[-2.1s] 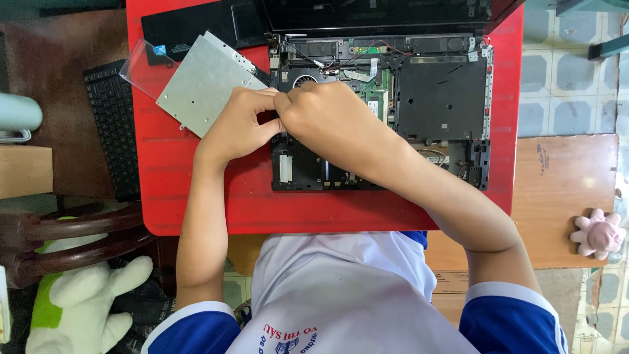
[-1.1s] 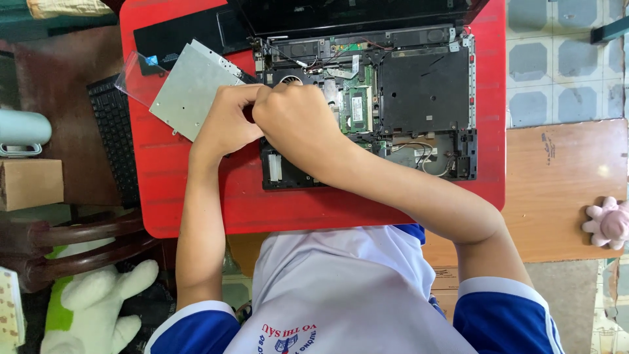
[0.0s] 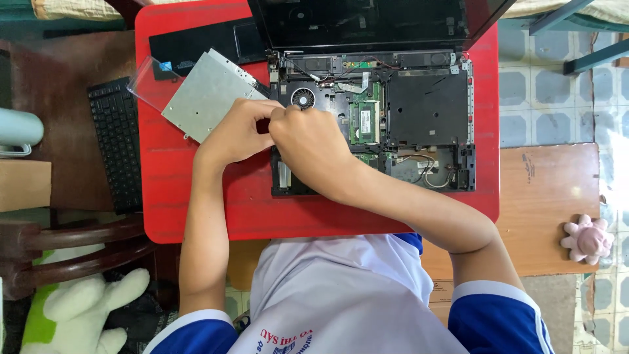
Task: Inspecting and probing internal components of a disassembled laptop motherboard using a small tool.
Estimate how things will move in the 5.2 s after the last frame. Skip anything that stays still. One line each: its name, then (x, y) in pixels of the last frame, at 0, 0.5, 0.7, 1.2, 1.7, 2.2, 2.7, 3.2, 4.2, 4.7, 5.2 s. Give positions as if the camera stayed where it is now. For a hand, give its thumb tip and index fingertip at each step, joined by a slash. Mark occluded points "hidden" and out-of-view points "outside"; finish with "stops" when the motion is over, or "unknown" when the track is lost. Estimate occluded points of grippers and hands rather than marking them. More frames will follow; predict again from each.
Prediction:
left hand: (284, 135)/(291, 129) (287, 133)/(286, 134) (286, 131)/(283, 133) (285, 133)/(287, 132) (277, 132)/(282, 130) (289, 131)/(288, 131) (277, 129)/(277, 131) (287, 130)/(283, 126) (291, 125)/(286, 127) (295, 124)/(281, 135) (289, 131)/(282, 135)
right hand: (293, 126)/(292, 133) (293, 123)/(293, 128) (290, 124)/(292, 130) (293, 126)/(291, 133) (286, 127)/(286, 127) (293, 123)/(293, 117) (294, 126)/(290, 126) (293, 121)/(291, 120) (282, 140)/(280, 128) (293, 126)/(289, 139) (286, 132)/(283, 142)

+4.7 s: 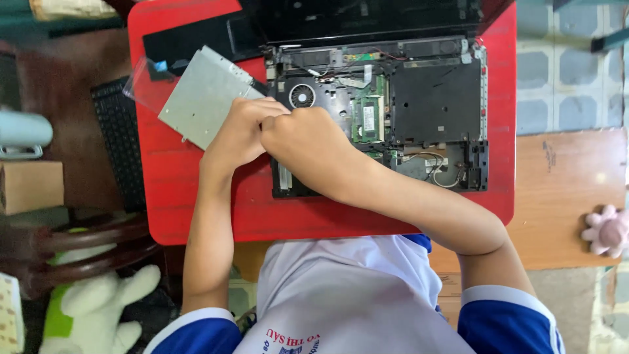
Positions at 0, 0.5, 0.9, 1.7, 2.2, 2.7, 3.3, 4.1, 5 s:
small silver screwdriver: hidden hidden hidden hidden hidden (502, 34) (497, 37) (488, 42) (495, 31)
left hand: (293, 127)/(278, 139) (288, 133)/(281, 138) (292, 128)/(282, 136) (285, 131)/(285, 126) (303, 139)/(299, 107) (307, 120)/(313, 113) (404, 104)/(413, 77) (426, 111)/(439, 79) (424, 113)/(435, 81)
right hand: (291, 129)/(287, 143) (284, 135)/(281, 146) (289, 127)/(289, 133) (287, 122)/(282, 126) (280, 109)/(300, 101) (497, 34)/(501, 48) (493, 36)/(519, 62) (478, 40)/(476, 43) (483, 26)/(493, 32)

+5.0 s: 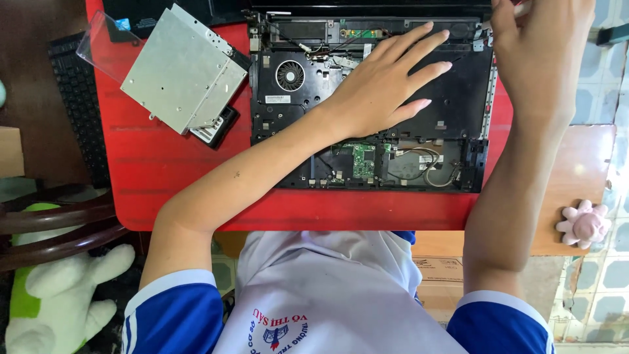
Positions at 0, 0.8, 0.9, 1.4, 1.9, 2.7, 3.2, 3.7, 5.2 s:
small silver screwdriver: (521, 10) (527, 18) (527, 16) (526, 18) (512, 20) (527, 19) (528, 19) (514, 18) hidden
right hand: (508, 3)/(519, 11) (514, 2)/(533, 30) (510, 3)/(522, 19) (507, 6)/(503, 9) (497, 19)/(492, 13) (508, 14)/(498, 20) (504, 7)/(505, 16) (502, 13)/(521, 27) (497, 6)/(478, 1)

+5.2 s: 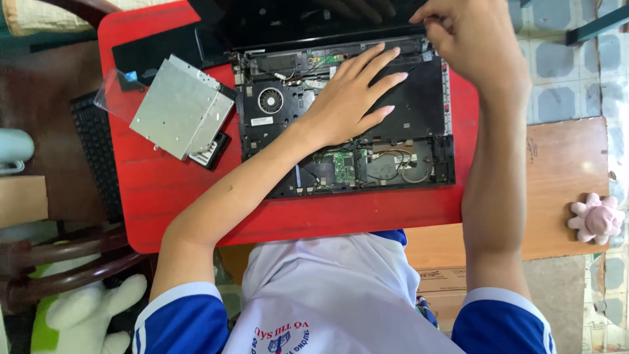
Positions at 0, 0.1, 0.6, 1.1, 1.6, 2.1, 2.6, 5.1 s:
right hand: (432, 24)/(417, 22) (432, 24)/(417, 21) (434, 25)/(421, 23) (429, 26)/(424, 26) (436, 35)/(418, 31) (434, 36)/(417, 33) (427, 29)/(406, 21) unknown

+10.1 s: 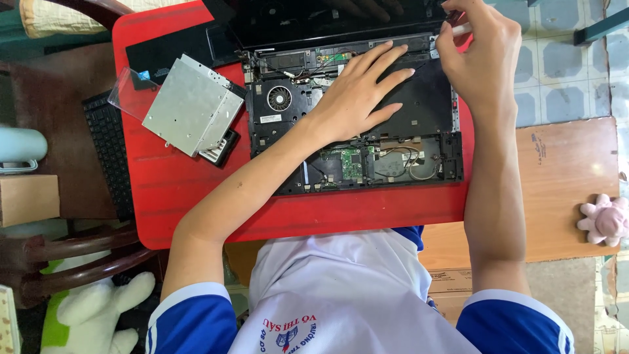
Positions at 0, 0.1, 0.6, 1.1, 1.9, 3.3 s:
small silver screwdriver: (460, 29) (463, 28) (468, 27) (449, 33) (454, 37) (444, 36)
right hand: (449, 24)/(444, 12) (449, 22)/(445, 13) (452, 19)/(453, 24) (470, 9)/(450, 9) outside/(469, 1) (440, 40)/(439, 43)

